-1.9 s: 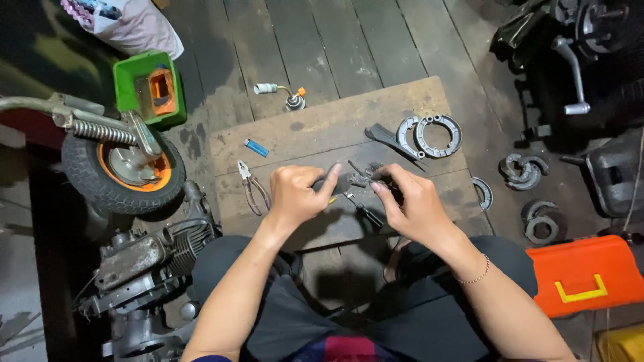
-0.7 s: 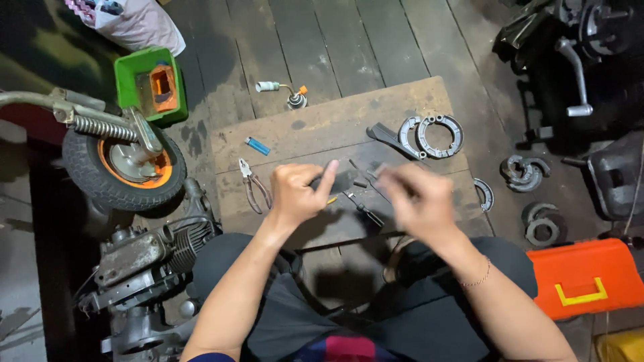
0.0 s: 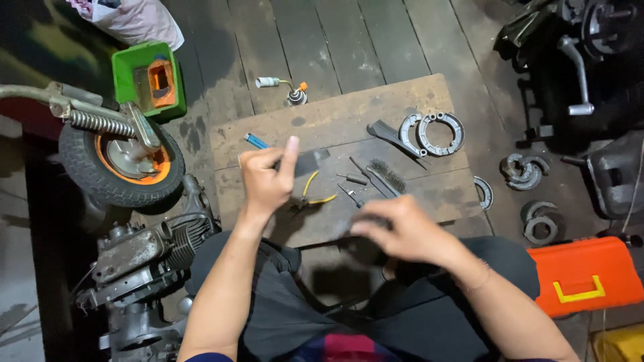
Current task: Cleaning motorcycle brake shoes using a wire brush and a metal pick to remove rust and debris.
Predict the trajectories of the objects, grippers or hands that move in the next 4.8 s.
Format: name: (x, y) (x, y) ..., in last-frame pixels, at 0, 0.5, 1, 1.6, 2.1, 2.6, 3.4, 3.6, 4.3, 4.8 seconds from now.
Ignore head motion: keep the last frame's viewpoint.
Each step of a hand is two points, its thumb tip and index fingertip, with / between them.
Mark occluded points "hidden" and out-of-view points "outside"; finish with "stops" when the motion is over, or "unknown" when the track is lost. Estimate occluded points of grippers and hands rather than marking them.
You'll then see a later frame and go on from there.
dark curved brake shoe: (304, 163) (321, 173) (327, 176) (323, 179) (324, 177) (325, 178) (315, 158) (317, 161) (309, 167) (304, 173)
wire brush with red handle: (388, 184) (388, 184) (388, 184) (388, 184) (388, 184) (388, 184) (388, 184) (339, 256) (375, 241) (283, 288)
small thin metal pick: (348, 234) (351, 215) (378, 178) (363, 232) (355, 224) (407, 157) (342, 217) stops
left hand: (293, 142)/(285, 180) (317, 151)/(304, 187) (320, 154)/(306, 189) (317, 156)/(301, 188) (317, 150)/(302, 188) (320, 152)/(308, 192) (296, 150)/(310, 183) (302, 153)/(317, 179) (281, 149)/(305, 183) (271, 178)/(297, 188)
right hand: (353, 230)/(355, 226) (355, 213)/(357, 211) (381, 187)/(381, 181) (379, 230)/(377, 235) (362, 223)/(364, 223) (403, 165)/(411, 154) (348, 217)/(347, 216) (376, 204)/(379, 204) (402, 199)/(409, 199) (384, 226)/(372, 233)

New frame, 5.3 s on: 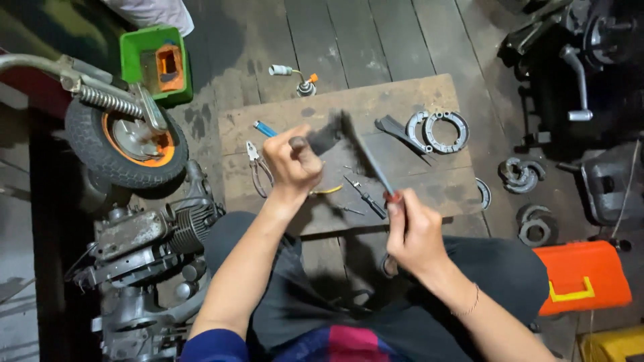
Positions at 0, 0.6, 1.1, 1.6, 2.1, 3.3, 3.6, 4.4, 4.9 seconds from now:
dark curved brake shoe: (321, 140) (350, 164) (334, 151) (343, 154) (343, 158) (333, 154) (335, 160) (346, 161) (347, 164)
wire brush with red handle: (369, 161) (387, 131) (372, 145) (382, 145) (385, 150) (377, 159) (376, 162) (385, 156) (389, 156)
left hand: (299, 142)/(313, 153) (340, 160)/(335, 177) (327, 153)/(323, 166) (333, 147)/(326, 162) (340, 155)/(334, 162) (323, 159)/(325, 153) (339, 160)/(322, 164) (344, 154)/(338, 162) (344, 157)/(340, 166)
right hand: (395, 205)/(390, 208) (404, 179)/(388, 186) (392, 190)/(379, 194) (389, 182)/(387, 182) (389, 184)/(392, 185) (384, 191)/(388, 190) (385, 193)/(387, 194) (390, 189)/(390, 193) (391, 188)/(391, 190)

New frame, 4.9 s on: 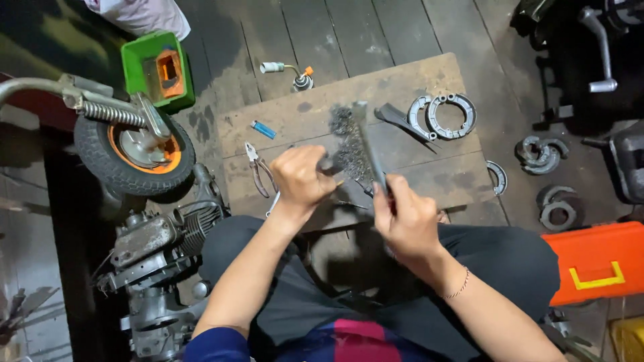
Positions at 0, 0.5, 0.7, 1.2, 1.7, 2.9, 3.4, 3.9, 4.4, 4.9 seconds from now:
dark curved brake shoe: (331, 165) (333, 163) (337, 165) (348, 174) (354, 179) (352, 184) (337, 167) (355, 181) (354, 180) (341, 168)
wire brush with red handle: (368, 157) (370, 152) (375, 149) (383, 136) (386, 135) (380, 142) (376, 147) (387, 140) (384, 138) (373, 146)
left hand: (327, 158)/(324, 168) (328, 157)/(325, 170) (325, 166)/(327, 170) (330, 179)/(336, 181) (338, 187)/(339, 186) (342, 172)/(336, 186) (326, 158)/(330, 167) (344, 166)/(342, 179) (343, 163)/(340, 185) (332, 158)/(331, 174)
right hand: (379, 187)/(380, 189) (381, 182)/(381, 184) (382, 180)/(383, 182) (387, 169)/(386, 173) (393, 169)/(392, 173) (387, 174)/(386, 177) (384, 178)/(385, 181) (393, 173)/(393, 175) (393, 171)/(393, 173) (384, 177)/(386, 179)

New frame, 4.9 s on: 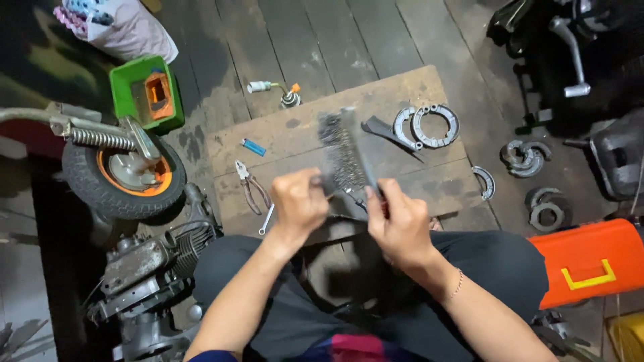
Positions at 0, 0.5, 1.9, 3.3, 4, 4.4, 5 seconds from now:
dark curved brake shoe: (328, 185) (324, 184) (295, 166) (290, 167) (287, 163) (306, 175) (299, 168)
wire brush with red handle: (357, 162) (354, 167) (344, 178) (339, 180) (337, 179) (349, 174) (340, 180)
left hand: (319, 176)/(319, 191) (314, 175)/(313, 195) (280, 163)/(287, 179) (277, 164)/(282, 185) (272, 165)/(277, 186) (304, 172)/(299, 176) (285, 165)/(292, 176)
right hand: (371, 192)/(373, 193) (368, 197)/(368, 199) (363, 204)/(364, 207) (358, 208)/(361, 213) (358, 209)/(360, 211) (366, 204)/(369, 208) (359, 209)/(363, 211)

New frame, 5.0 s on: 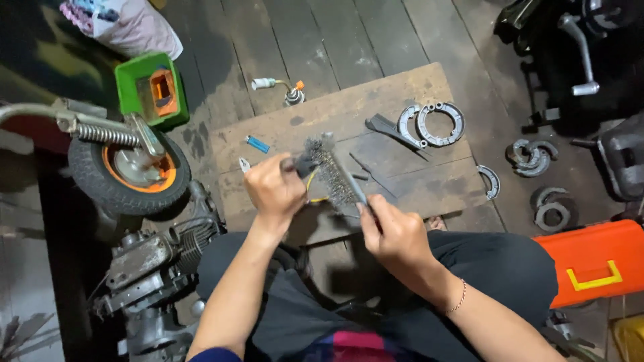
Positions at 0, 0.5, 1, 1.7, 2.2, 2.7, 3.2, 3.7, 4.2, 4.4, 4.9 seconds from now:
dark curved brake shoe: (303, 166) (307, 165) (317, 177) (305, 169) (301, 167) (308, 166) (318, 181) (304, 166) (315, 170) (304, 162) (314, 174)
wire brush with red handle: (344, 178) (349, 177) (357, 171) (348, 174) (345, 177) (354, 174) (402, 144) (374, 156) (360, 166) stops
left hand: (289, 163)/(296, 174) (289, 173)/(296, 168) (305, 179)/(312, 180) (294, 171)/(300, 171) (284, 164)/(293, 179) (298, 172)/(301, 171) (285, 173)/(307, 199) (284, 152)/(293, 185) (306, 167)/(311, 171) (285, 156)/(294, 177) (303, 169)/(306, 181)
right hand: (363, 208)/(367, 209) (366, 207)/(369, 208) (371, 201)/(373, 204) (363, 205)/(368, 207) (362, 207)/(366, 212) (367, 205)/(370, 206) (415, 175)/(408, 188) (388, 186)/(384, 195) (374, 195)/(375, 200) (365, 199)/(370, 205) (368, 196)/(372, 201)

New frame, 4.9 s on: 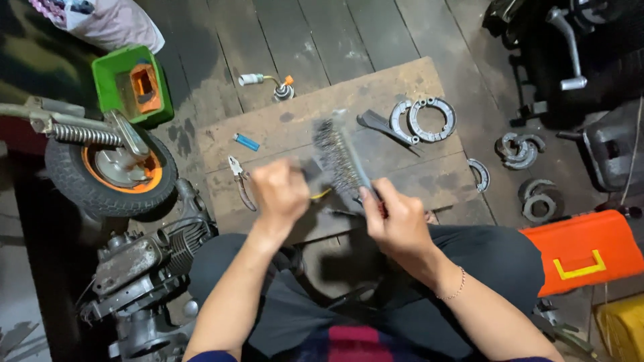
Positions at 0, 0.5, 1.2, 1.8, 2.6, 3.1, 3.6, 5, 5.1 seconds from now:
dark curved brake shoe: (308, 172) (314, 167) (300, 164) (305, 166) (307, 158) (306, 167) (279, 157) (284, 157) (290, 156)
wire brush with red handle: (351, 163) (351, 159) (347, 171) (346, 167) (348, 163) (344, 169) (374, 152) (372, 144) (369, 146)
left hand: (297, 167)/(300, 178) (300, 158)/(304, 178) (292, 159)/(300, 176) (296, 165)/(304, 165) (291, 151)/(298, 172) (290, 161)/(296, 173) (256, 150)/(276, 156) (248, 147)/(290, 168) (255, 148)/(283, 177)
right hand: (364, 194)/(367, 199) (365, 190)/(367, 195) (365, 198)/(370, 202) (365, 194)/(368, 198) (365, 190)/(370, 201) (360, 196)/(367, 210) (384, 179)/(386, 188) (386, 172)/(380, 185) (384, 176)/(379, 186)

